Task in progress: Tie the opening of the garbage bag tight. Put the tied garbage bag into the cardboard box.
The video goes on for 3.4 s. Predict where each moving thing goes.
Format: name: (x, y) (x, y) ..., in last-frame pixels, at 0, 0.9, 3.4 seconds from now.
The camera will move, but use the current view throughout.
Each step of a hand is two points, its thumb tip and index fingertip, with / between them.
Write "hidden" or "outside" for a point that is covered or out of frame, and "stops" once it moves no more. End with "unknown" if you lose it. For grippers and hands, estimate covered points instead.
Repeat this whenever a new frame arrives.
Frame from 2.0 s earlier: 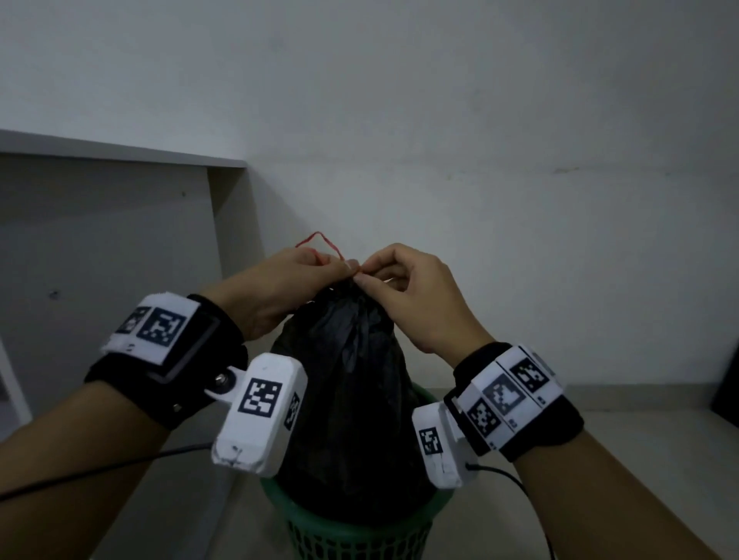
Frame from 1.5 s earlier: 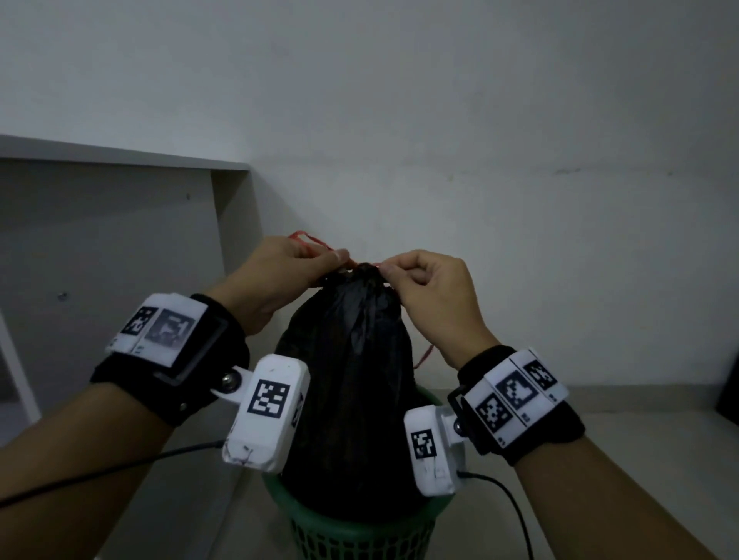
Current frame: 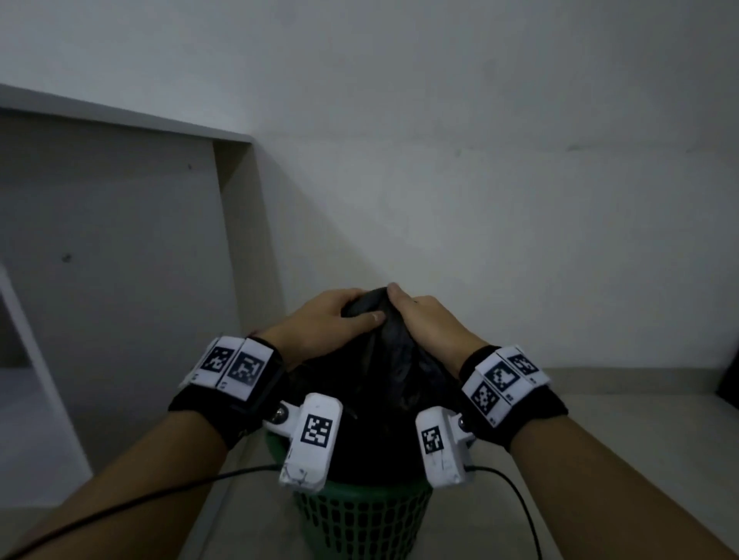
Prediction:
filled black garbage bag with red drawstring: (372, 387) (356, 393) (342, 426)
left hand: (385, 315)/(385, 306) (344, 328)/(332, 336) (300, 411)/(284, 386)
right hand: (386, 283)/(380, 320) (372, 324)/(381, 329) (380, 396)/(366, 410)

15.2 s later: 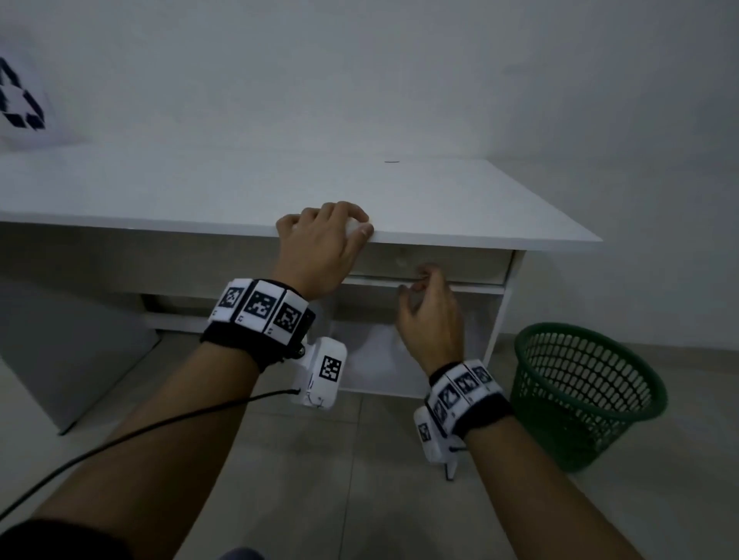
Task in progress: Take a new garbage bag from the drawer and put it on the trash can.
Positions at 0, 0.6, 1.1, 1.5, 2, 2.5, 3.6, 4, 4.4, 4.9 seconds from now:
left hand: (366, 223)/(362, 220) (368, 221)/(363, 217) (362, 221)/(360, 218) (370, 285)/(372, 229) (372, 319)/(395, 287) (388, 214)/(385, 220) (364, 223)/(372, 207) (366, 225)/(371, 210) (367, 225)/(373, 213) (405, 285)/(411, 281)
right hand: (401, 287)/(416, 272) (395, 262)/(399, 262) (398, 313)/(412, 330) (396, 360)/(413, 376) (395, 362)/(415, 373) (397, 364)/(412, 376) (392, 282)/(407, 288) (395, 260)/(404, 267) (396, 260)/(405, 260) (485, 242)/(464, 243)

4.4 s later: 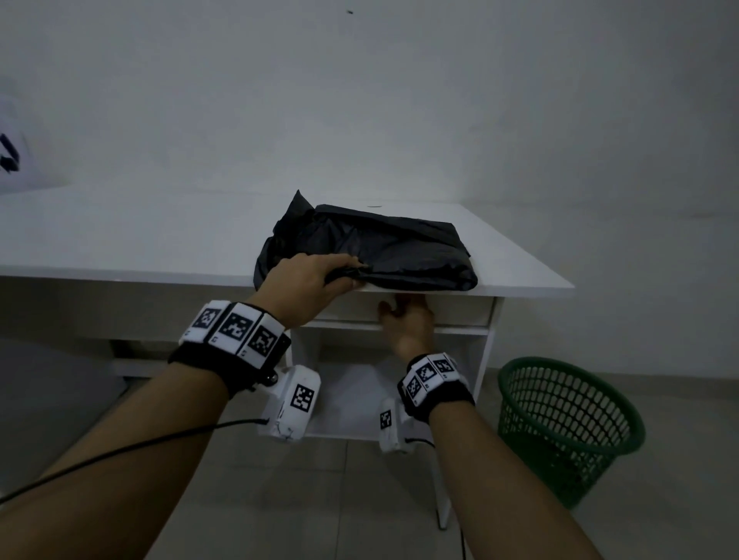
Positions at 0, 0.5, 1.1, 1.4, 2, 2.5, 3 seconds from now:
left hand: (358, 275)/(363, 263) (398, 336)/(404, 330) (475, 400)/(474, 381) (517, 413)/(512, 397) (527, 444)/(520, 453) (544, 458)/(552, 474) (569, 473)/(566, 477)
right hand: (384, 304)/(392, 304) (473, 294)/(451, 290) (546, 398)/(532, 387) (577, 386)/(593, 391) (590, 449)/(598, 440) (547, 464)/(544, 459) (565, 447)/(552, 462)

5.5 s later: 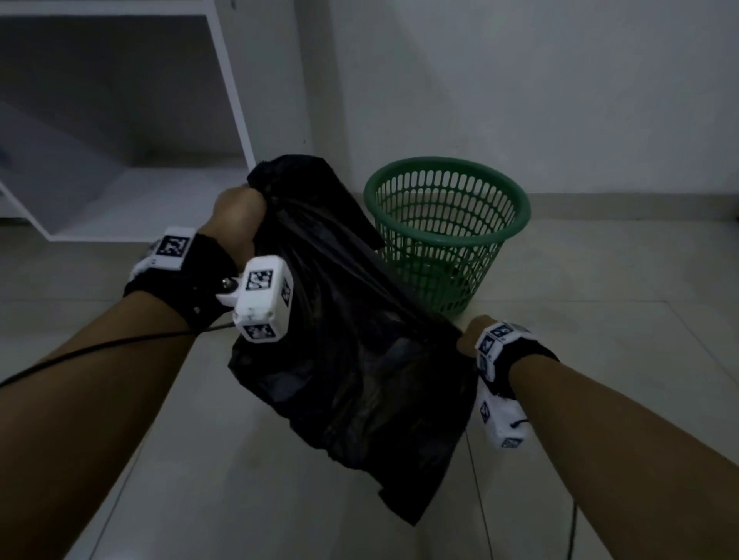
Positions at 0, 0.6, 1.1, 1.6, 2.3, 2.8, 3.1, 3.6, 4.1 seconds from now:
left hand: (279, 207)/(290, 205) (294, 178)/(302, 187) (374, 210)/(389, 229) (392, 103)/(408, 93) (466, 178)/(411, 137) (420, 207)/(392, 188) unknown
right hand: (456, 340)/(467, 333) (454, 253)/(448, 259) (370, 196)/(371, 215) (449, 113)/(444, 111) outside/(527, 18) unknown

